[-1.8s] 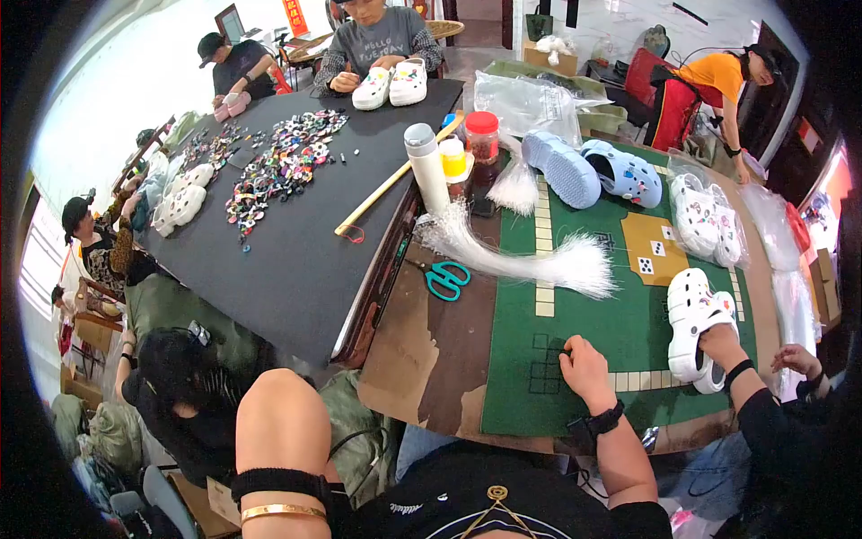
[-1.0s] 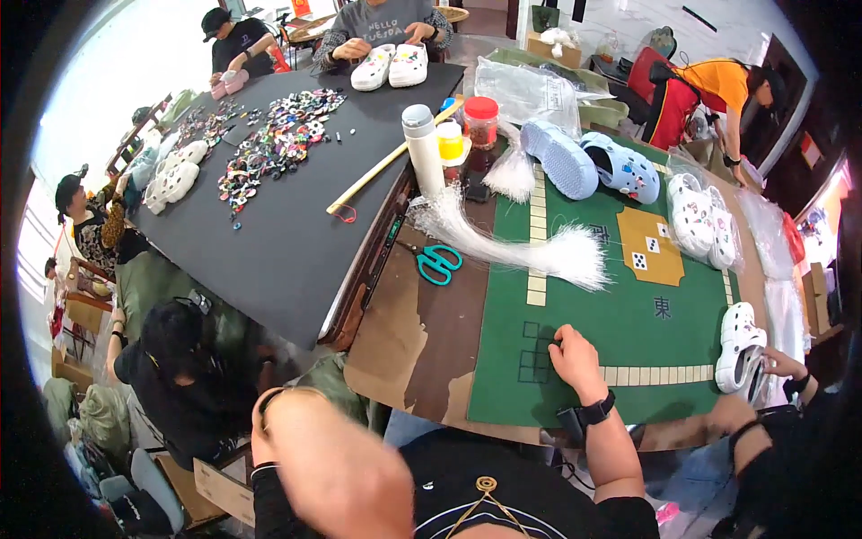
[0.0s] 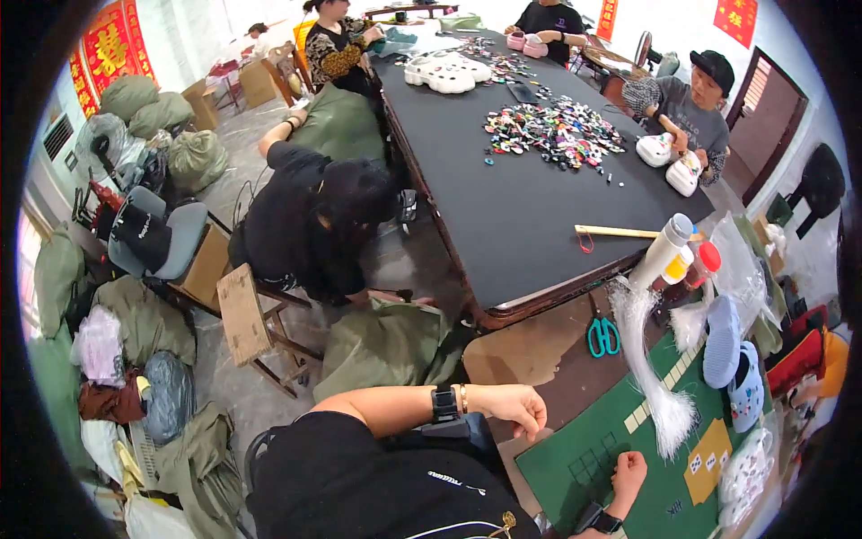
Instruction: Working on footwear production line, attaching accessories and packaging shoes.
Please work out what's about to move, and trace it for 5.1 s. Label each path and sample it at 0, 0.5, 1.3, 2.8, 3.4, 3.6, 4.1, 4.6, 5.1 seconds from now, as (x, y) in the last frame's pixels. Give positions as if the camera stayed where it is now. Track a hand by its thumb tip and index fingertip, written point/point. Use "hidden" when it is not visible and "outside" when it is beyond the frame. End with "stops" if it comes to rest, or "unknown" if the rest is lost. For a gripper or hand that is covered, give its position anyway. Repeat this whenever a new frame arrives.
left hand: (536, 435)/(534, 433) (542, 399)/(538, 400) (547, 382)/(543, 379) (433, 382)/(432, 382) (416, 300)/(409, 259) (416, 314)/(407, 277) (397, 348)/(384, 318) (393, 363)/(379, 337) (411, 407)/(397, 381)
right hand: (623, 454)/(621, 459) (639, 400)/(637, 406) (643, 377)/(640, 384) (531, 315)/(530, 319) (493, 288)/(498, 280) (487, 288)/(494, 271) (468, 309)/(471, 294) (469, 303)/(469, 301) (508, 261)/(533, 237)

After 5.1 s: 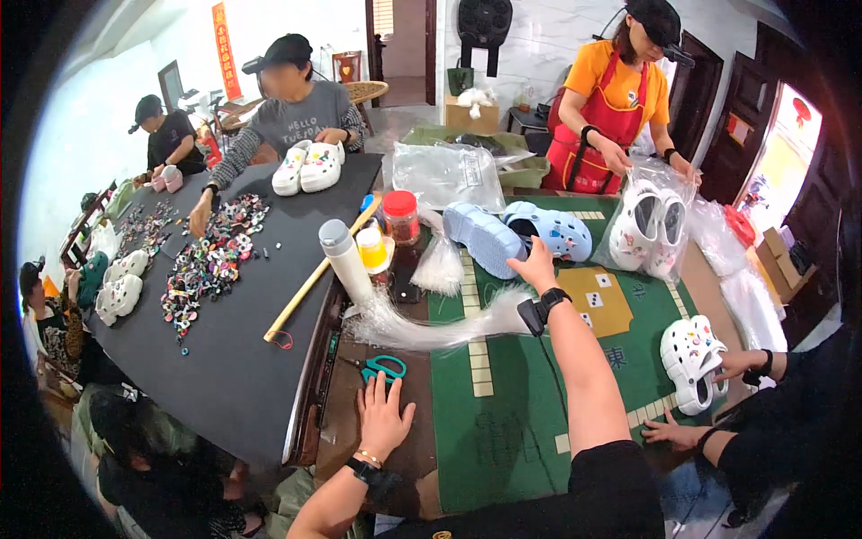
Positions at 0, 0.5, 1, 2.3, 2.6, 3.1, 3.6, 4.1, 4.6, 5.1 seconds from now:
light blue clog with pink charms: (483, 240) (501, 251) (574, 139) (552, 369) (550, 369) (555, 356) (504, 350) (497, 338) stops
light blue clog with red and blue charms: (552, 229) (552, 229) (535, 234) (410, 355) (409, 357) (431, 357) (444, 347) (437, 336) stops
teal-handled scissors: (377, 368) (377, 368) (377, 368) (377, 368) (377, 368) (377, 368) (377, 368) (387, 300) (435, 304) (515, 348)
tangled clear plastic ties: hidden hidden hidden (496, 328) (501, 325) (503, 371) hidden hidden hidden hidden
right hand: (508, 261)/(533, 237) (516, 254)/(534, 251) (650, 153)/(642, 149) (592, 341)/(586, 325) (588, 326)/(599, 317) (586, 324)/(577, 323) (528, 324)/(525, 316) (541, 329)/(538, 321) (526, 353)/(511, 348) (511, 392)/(501, 387)

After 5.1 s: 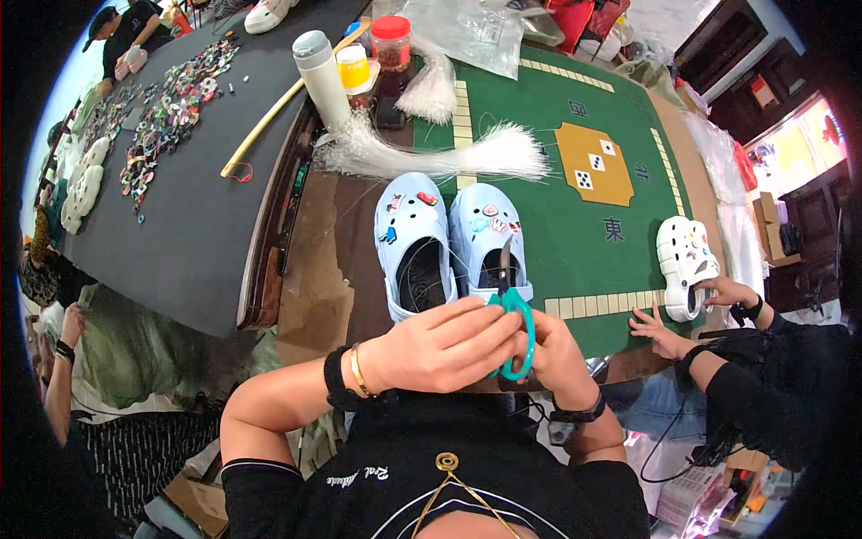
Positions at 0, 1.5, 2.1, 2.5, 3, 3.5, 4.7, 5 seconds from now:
teal-handled scissors: (510, 313) (495, 352) (491, 336) (504, 343) (514, 322) (493, 343) (484, 325) (512, 311)
tangled clear plastic ties: hidden (460, 262) (467, 279) (458, 266) (454, 266) (452, 256) (431, 256) (353, 229)
left hand: (490, 355)/(509, 333) (440, 271)/(437, 269) (437, 285)/(435, 285) (424, 272)/(422, 272) (420, 273)/(419, 270) (417, 266)/(417, 264) (405, 260)/(402, 258) (310, 208)/(320, 206)
right hand: (505, 334)/(493, 323) (518, 383)/(461, 370) (476, 368)/(470, 351) (497, 384)/(483, 351) (498, 352)/(497, 340) (491, 410)/(473, 340) (473, 372)/(466, 338) (502, 349)/(496, 332)

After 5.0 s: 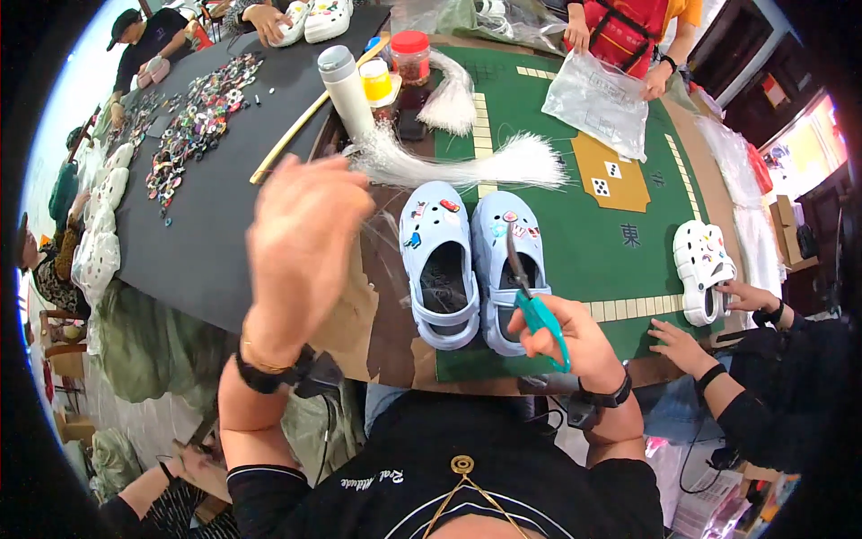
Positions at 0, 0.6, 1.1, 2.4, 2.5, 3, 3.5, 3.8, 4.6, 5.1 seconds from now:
teal-handled scissors: (531, 305) (536, 275) (376, 272) (366, 241) (357, 247) (348, 255) stops
thin clear plastic tie: hidden hidden hidden (466, 175) (455, 174) (460, 161) (510, 100) (519, 132) hidden hidden
left hand: (347, 205)/(356, 204) (305, 381)/(300, 377) (336, 370)/(333, 359) (393, 280)/(390, 256) (376, 282)/(374, 268) (421, 295)/(417, 275) (456, 318)/(450, 305) (455, 273)/(449, 260) (444, 304)/(444, 279) (478, 345)/(487, 280)
right hand: (522, 343)/(517, 329) (531, 304)/(531, 293) (392, 285)/(409, 275) (493, 173)/(491, 173) (493, 170)/(492, 170) (497, 153)/(497, 152) (544, 94)/(539, 98) (551, 117)/(549, 120) (523, 294)/(535, 275) (536, 299)/(538, 272)

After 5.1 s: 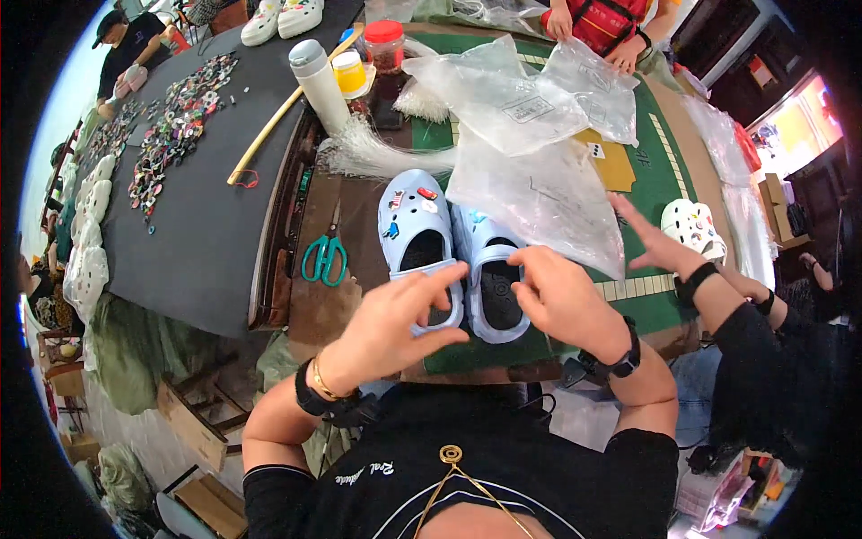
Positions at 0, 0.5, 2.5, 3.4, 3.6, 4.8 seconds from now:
thin clear plastic tie: hidden hidden (469, 372) (504, 277) (520, 264) (463, 283)
left hand: (459, 339)/(464, 272) (476, 363)/(503, 347) (440, 349)/(425, 381) (394, 304)/(406, 300) (359, 276)/(374, 280) (426, 215)/(440, 220)
right hand: (518, 287)/(518, 259) (494, 306)/(497, 289) (506, 339)/(505, 333) (519, 301)/(510, 288) (547, 289)/(545, 275) (511, 217)/(495, 210)

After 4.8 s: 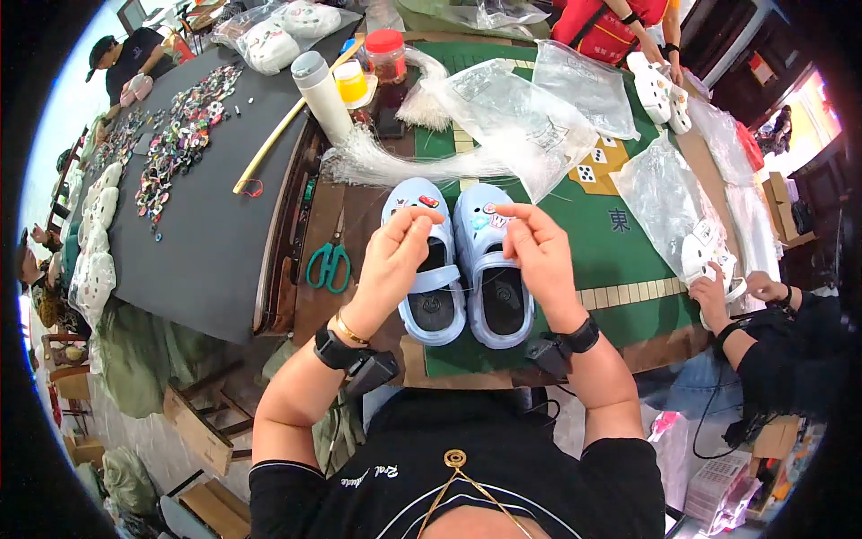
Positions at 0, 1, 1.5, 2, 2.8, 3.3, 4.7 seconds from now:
thin clear plastic tie: (465, 287) (465, 244) (461, 238) (455, 236) (460, 244) (459, 251) (452, 254)
left hand: (426, 220)/(441, 226) (454, 243)/(459, 243) (445, 238)/(450, 240) (441, 235)/(445, 237) (452, 245)/(454, 243) (453, 257)/(452, 254) (446, 265)/(445, 259)
right hand: (511, 222)/(496, 214) (474, 249)/(474, 245) (486, 242)/(482, 243) (476, 247)/(470, 244) (471, 250)/(469, 246) (464, 254)/(466, 252) (466, 268)/(464, 259)

